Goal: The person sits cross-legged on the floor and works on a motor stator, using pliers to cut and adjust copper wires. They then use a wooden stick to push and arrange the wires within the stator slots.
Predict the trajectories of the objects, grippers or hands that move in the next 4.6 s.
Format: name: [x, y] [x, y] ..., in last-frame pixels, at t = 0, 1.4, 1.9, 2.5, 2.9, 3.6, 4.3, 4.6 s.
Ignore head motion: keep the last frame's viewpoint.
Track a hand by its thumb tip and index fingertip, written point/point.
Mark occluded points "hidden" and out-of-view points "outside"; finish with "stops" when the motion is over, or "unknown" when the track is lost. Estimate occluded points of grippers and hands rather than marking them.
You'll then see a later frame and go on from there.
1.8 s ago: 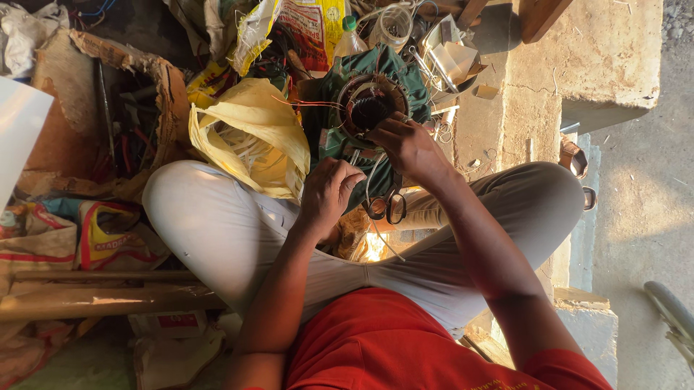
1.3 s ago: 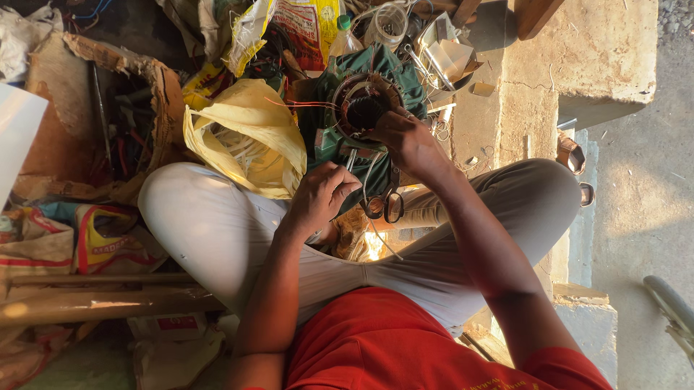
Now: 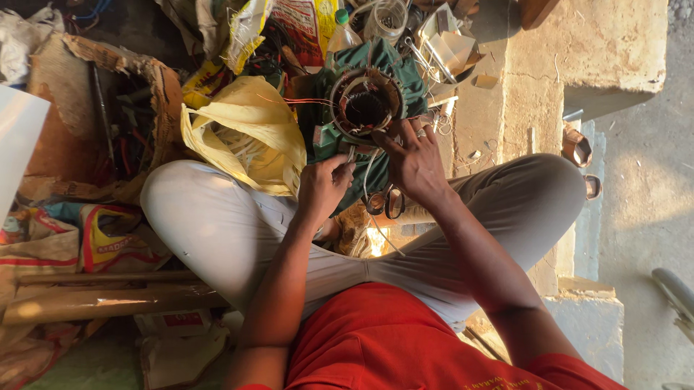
left hand: [353, 165]/[354, 163] [353, 170]/[355, 160] [347, 166]/[350, 163] [359, 168]/[355, 167] [361, 175]/[357, 173] [355, 214]/[359, 212] [329, 148]/[323, 149] [336, 144]/[326, 136]
right hand: [399, 153]/[375, 131] [364, 174]/[361, 169] [363, 176]/[359, 173] [351, 194]/[351, 188] [371, 169]/[380, 130] [358, 171]/[358, 172] [359, 186]/[362, 173] [371, 176]/[376, 173]

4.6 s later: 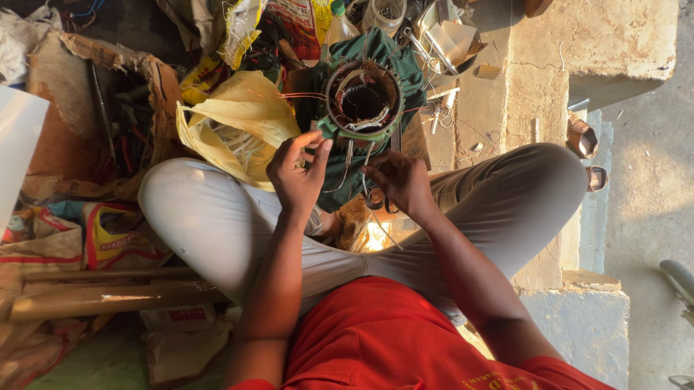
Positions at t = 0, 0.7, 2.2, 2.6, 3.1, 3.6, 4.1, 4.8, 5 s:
left hand: [328, 140]/[318, 131] [309, 84]/[320, 72] [266, 158]/[270, 125] [342, 119]/[327, 106] [334, 94]/[332, 84] [330, 58]/[328, 53] [305, 68]/[302, 62] [295, 88]/[288, 84] [280, 81]/[274, 79]
right hand: [366, 171]/[371, 167] [373, 167]/[376, 160] [681, 132]/[661, 134] unknown

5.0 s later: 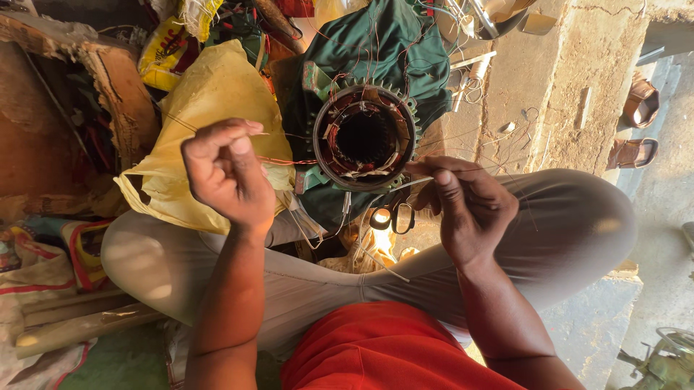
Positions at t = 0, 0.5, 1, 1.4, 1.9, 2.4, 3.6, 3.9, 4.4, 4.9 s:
left hand: [241, 136]/[233, 131] [252, 128]/[245, 122] [322, 148]/[312, 125] [325, 162]/[321, 152] [280, 98]/[270, 91] [244, 211]/[232, 215] [347, 138]/[332, 133] [347, 135]/[335, 127] [363, 137]/[352, 122] [364, 118]/[359, 115]
right hand: [443, 173]/[432, 164] [507, 178]/[486, 172] [417, 189]/[416, 186] [398, 191]/[393, 179] [415, 192]/[410, 189] [465, 199]/[462, 188] [393, 209]/[395, 203] [394, 208]/[395, 201] [418, 172]/[426, 150] [485, 164]/[486, 153]

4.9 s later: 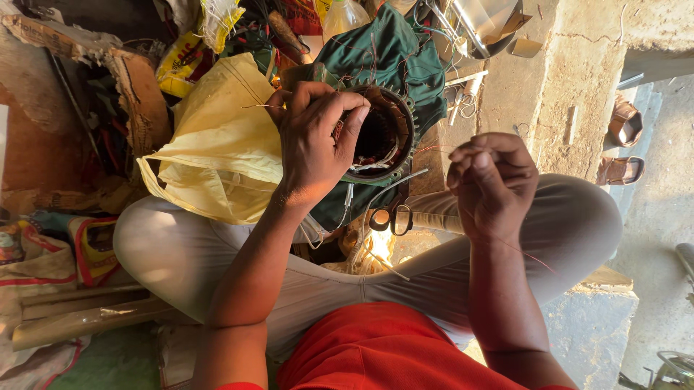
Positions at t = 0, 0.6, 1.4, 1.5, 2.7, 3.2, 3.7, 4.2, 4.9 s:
left hand: [367, 109]/[362, 107] [358, 105]/[354, 105] [382, 161]/[369, 155] [371, 154]/[358, 151] [359, 147]/[357, 118] [364, 146]/[360, 120] [370, 140]/[354, 136] [354, 152]/[340, 149] [326, 145]/[317, 141]
right hand: [478, 154]/[479, 144] [553, 19]/[551, 23] [423, 104]/[420, 87] [410, 110]/[404, 99] [386, 107]/[391, 92] [382, 100]/[381, 82] [376, 98]/[383, 76] [372, 103]/[373, 94] [403, 97]/[408, 95]

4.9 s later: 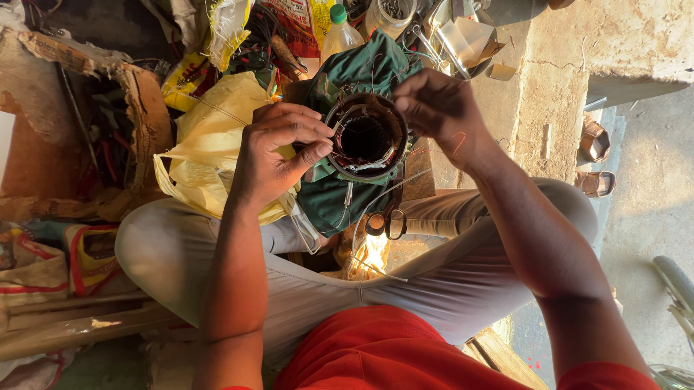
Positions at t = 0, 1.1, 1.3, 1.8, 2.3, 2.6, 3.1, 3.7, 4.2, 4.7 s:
left hand: [331, 146]/[323, 142] [394, 147]/[399, 128] [407, 168]/[409, 147] [406, 214]/[411, 191] [380, 144]/[381, 121] [371, 142]/[370, 143] [301, 127]/[308, 123] [365, 171]/[348, 104] [364, 153]/[367, 121] [313, 114]/[310, 99]
right hand: [399, 105]/[404, 103] [417, 142]/[413, 123] [429, 144]/[421, 126] [423, 125]/[424, 112] [426, 103]/[433, 102] [425, 110]/[429, 109] [442, 95]/[438, 97] [426, 138]/[424, 107] [428, 115]/[432, 107] [446, 83]/[431, 85]

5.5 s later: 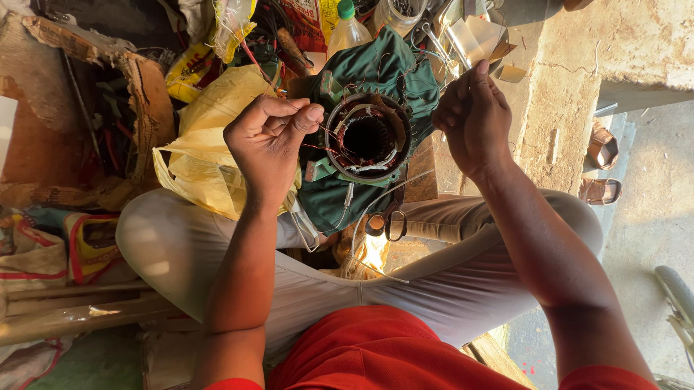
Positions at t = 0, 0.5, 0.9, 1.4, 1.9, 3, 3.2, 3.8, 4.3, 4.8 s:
left hand: [316, 111]/[301, 109] [304, 105]/[292, 102] [300, 125]/[281, 113] [321, 173]/[318, 154] [419, 243]/[374, 182] [356, 151]/[351, 147] [344, 155]/[336, 154] [283, 153]/[279, 148] [187, 217]/[187, 222] [341, 152]/[332, 135]
right hand: [486, 62]/[467, 94] [476, 114]/[514, 85] [389, 195]/[396, 181] [375, 176]/[397, 142] [405, 149]/[391, 99] [407, 146]/[403, 142] [434, 167]/[431, 165] outside [536, 282]/[547, 224] [380, 156]/[375, 141]

